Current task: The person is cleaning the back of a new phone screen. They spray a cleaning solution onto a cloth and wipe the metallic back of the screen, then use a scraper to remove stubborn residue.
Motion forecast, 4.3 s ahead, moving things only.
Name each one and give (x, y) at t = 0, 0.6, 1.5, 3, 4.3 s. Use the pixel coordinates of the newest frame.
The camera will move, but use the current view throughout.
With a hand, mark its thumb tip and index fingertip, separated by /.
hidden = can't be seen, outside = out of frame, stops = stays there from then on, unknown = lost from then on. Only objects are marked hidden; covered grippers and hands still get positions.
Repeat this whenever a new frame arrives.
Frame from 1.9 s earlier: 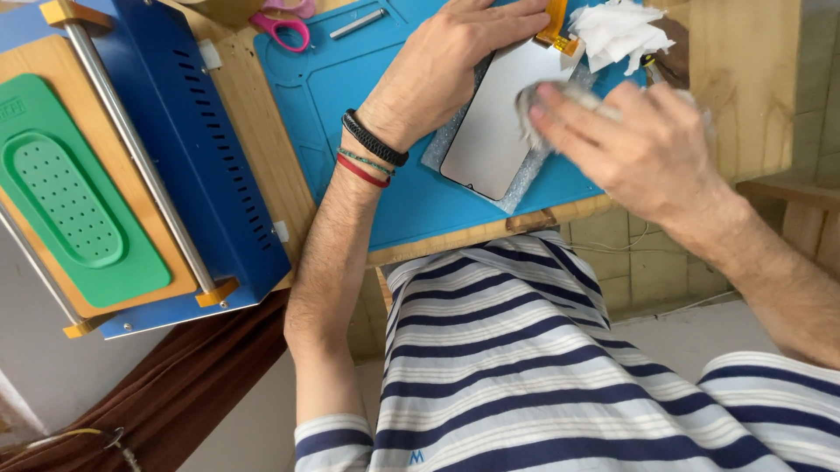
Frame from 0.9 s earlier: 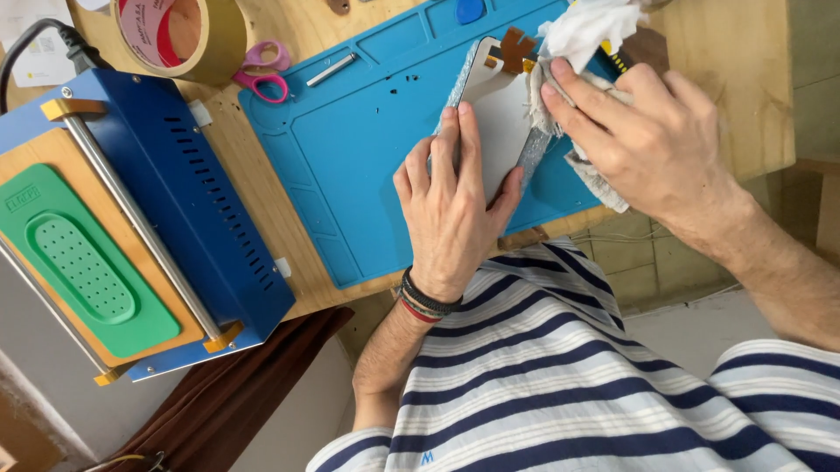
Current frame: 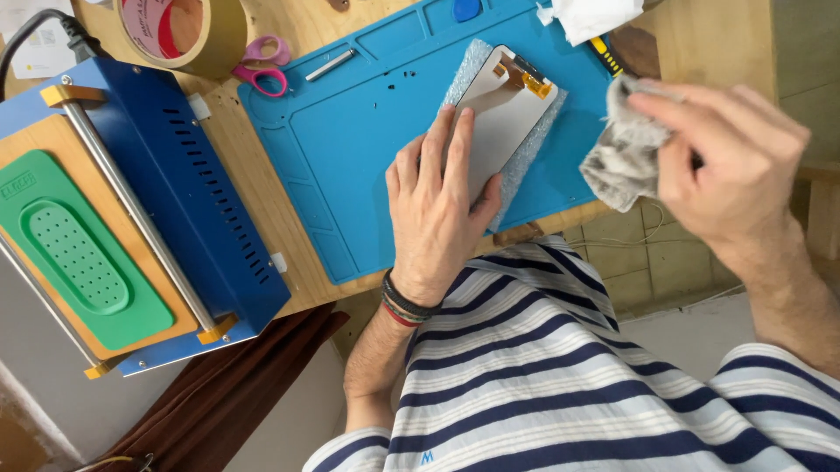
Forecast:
phone screen with orange flex cable: (493, 128) (485, 142) (473, 137) (453, 215) (444, 211)
grey cleaning cloth: (626, 151) (637, 156) (579, 145) (532, 151) (552, 179)
bubble wrap sleeve: (524, 155) (515, 159) (516, 163) (499, 208) (497, 206)
left hand: (493, 169)/(463, 111) (515, 165)/(445, 97) (519, 169)/(414, 86) (463, 193)/(426, 168) (458, 189)/(420, 172)
right hand: (675, 113)/(637, 99) (644, 115)/(677, 108) (523, 133)/(529, 90) (473, 130)/(480, 133) (491, 98)/(482, 126)

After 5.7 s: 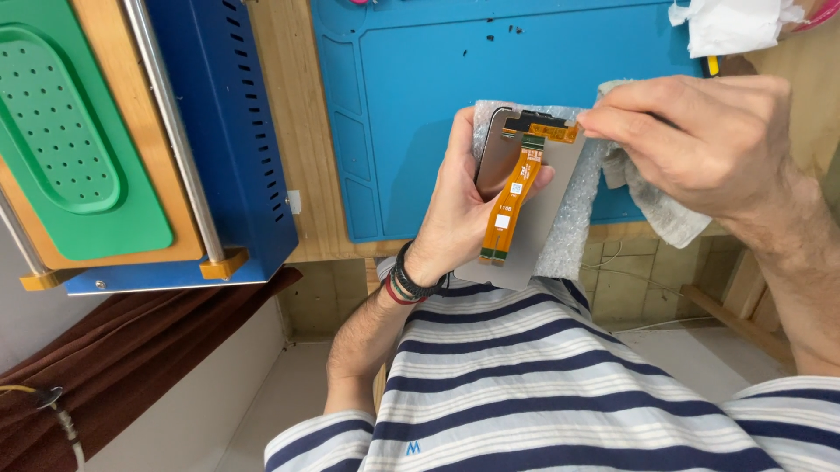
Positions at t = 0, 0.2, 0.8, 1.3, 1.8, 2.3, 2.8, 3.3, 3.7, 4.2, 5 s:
grey cleaning cloth: (650, 190) (654, 204) (644, 193) (650, 197) (660, 207) (652, 194) (657, 207) (662, 214) (658, 200) stops
left hand: (548, 174)/(513, 135) (547, 172)/(513, 137) (547, 172)/(514, 129) (549, 170)/(517, 116) (547, 169)/(512, 112) (548, 172)/(513, 109) (547, 173)/(513, 111) (545, 169)/(511, 103) (545, 169)/(512, 102) (546, 170)/(511, 102) (543, 169)/(504, 94)
right hand: (598, 99)/(590, 115) (599, 97)/(588, 112) (627, 85)/(595, 104) (621, 80)/(591, 111) (609, 91)/(596, 105) (609, 97)/(611, 97) (600, 86)/(601, 116) (608, 86)/(616, 117) (606, 99)/(613, 101) (594, 89)/(593, 112) (617, 98)/(607, 107)

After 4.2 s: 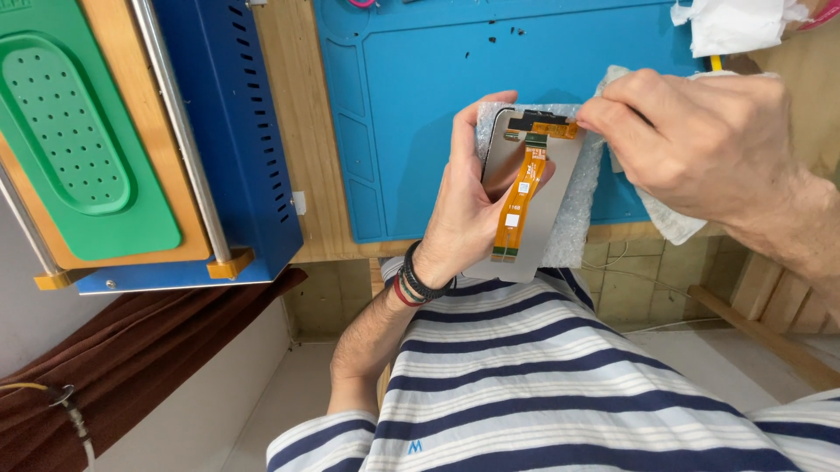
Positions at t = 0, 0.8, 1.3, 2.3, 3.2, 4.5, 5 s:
phone screen with orange flex cable: (524, 190) (522, 191) (522, 190) (519, 191) (520, 188) (508, 178) (508, 178)
grey cleaning cloth: (663, 207) (665, 205) (660, 202) (658, 198) (650, 128) (703, 222) (686, 177)
bubble wrap sleeve: (576, 199) (577, 199) (576, 198) (576, 198) (575, 187) (490, 138) (490, 138)
left hand: (549, 169)/(515, 101) (547, 168)/(507, 94) (546, 169)/(506, 96) (544, 168)/(504, 92) (540, 168)/(487, 86) (690, 236)/(650, 251) (656, 170)/(655, 157)
right hand: (598, 88)/(596, 111) (621, 97)/(611, 106) (594, 99)/(583, 106) (624, 99)/(630, 90) (622, 122)/(664, 95) outside unknown

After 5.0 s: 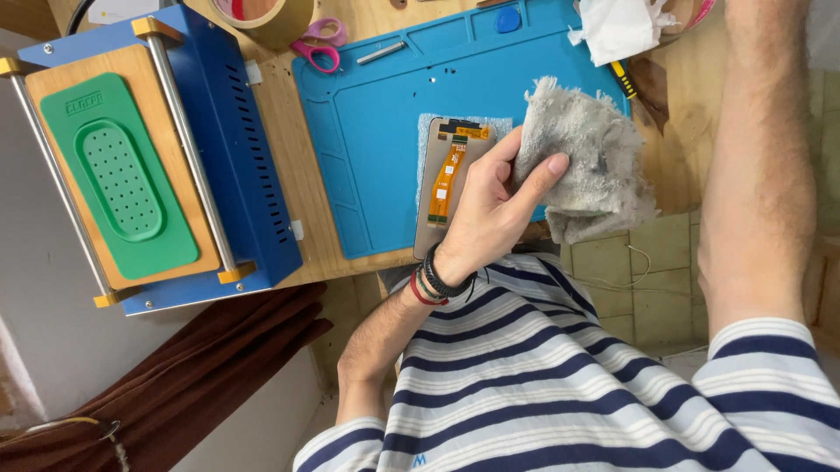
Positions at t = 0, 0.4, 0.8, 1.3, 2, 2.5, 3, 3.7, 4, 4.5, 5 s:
phone screen with orange flex cable: (450, 187) (450, 187) (450, 187) (450, 187) (450, 187) (450, 187) (450, 187) (450, 187) (450, 187) (450, 187) (455, 169)
grey cleaning cloth: (587, 160) (585, 146) (590, 142) (589, 142) (586, 143) (590, 173) (579, 166) (585, 191) (606, 185) (560, 174) (544, 181)
bubble wrap sleeve: (496, 134) (496, 134) (496, 134) (496, 134) (496, 134) (496, 134) (496, 134) (496, 134) (496, 134) (496, 134) (464, 162)
clear spray bottle: hidden (773, 101) (630, 229) (632, 228) (647, 222) hidden hidden hidden hidden hidden hidden
left hand: (558, 157)/(563, 150) (533, 134)/(561, 117) (540, 134)/(518, 175) (547, 137)/(519, 177) (546, 142)/(532, 178) (548, 169)/(568, 165) (541, 139)/(558, 131) (558, 155)/(549, 148) (562, 207)/(589, 181) (514, 196)/(490, 151) (524, 208)/(480, 144)

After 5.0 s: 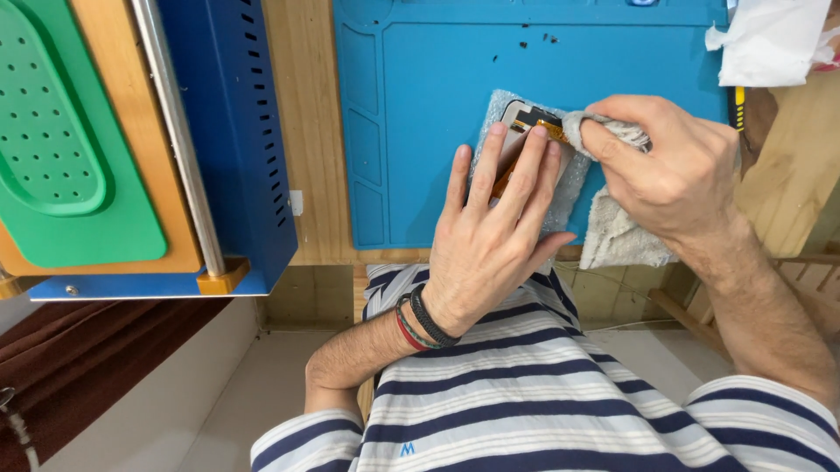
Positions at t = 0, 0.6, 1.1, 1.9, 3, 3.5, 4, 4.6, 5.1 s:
left hand: (575, 229)/(556, 147) (541, 193)/(557, 144) stops
right hand: (609, 112)/(579, 130) (594, 98)/(561, 127) (587, 95)/(559, 124) (593, 96)/(567, 129) (611, 99)/(569, 131) (592, 96)/(555, 125) (599, 99)/(566, 122) (574, 93)/(553, 122) (588, 96)/(566, 127)

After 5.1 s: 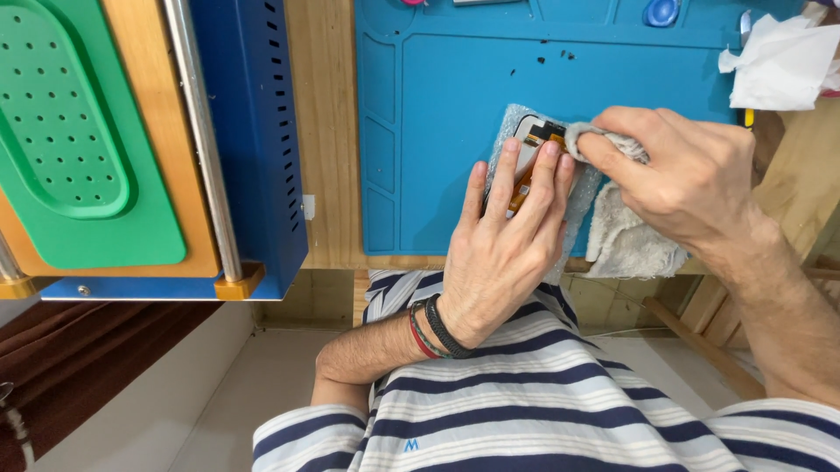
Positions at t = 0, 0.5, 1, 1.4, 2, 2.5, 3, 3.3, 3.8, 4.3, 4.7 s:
right hand: (602, 112)/(579, 141) (629, 118)/(582, 145) (615, 110)/(578, 139) (622, 116)/(581, 144) (595, 113)/(568, 140) (614, 118)/(583, 142) (632, 123)/(584, 145) (623, 119)/(585, 145) (619, 119)/(577, 141) (601, 117)/(569, 138) (594, 115)/(570, 138)

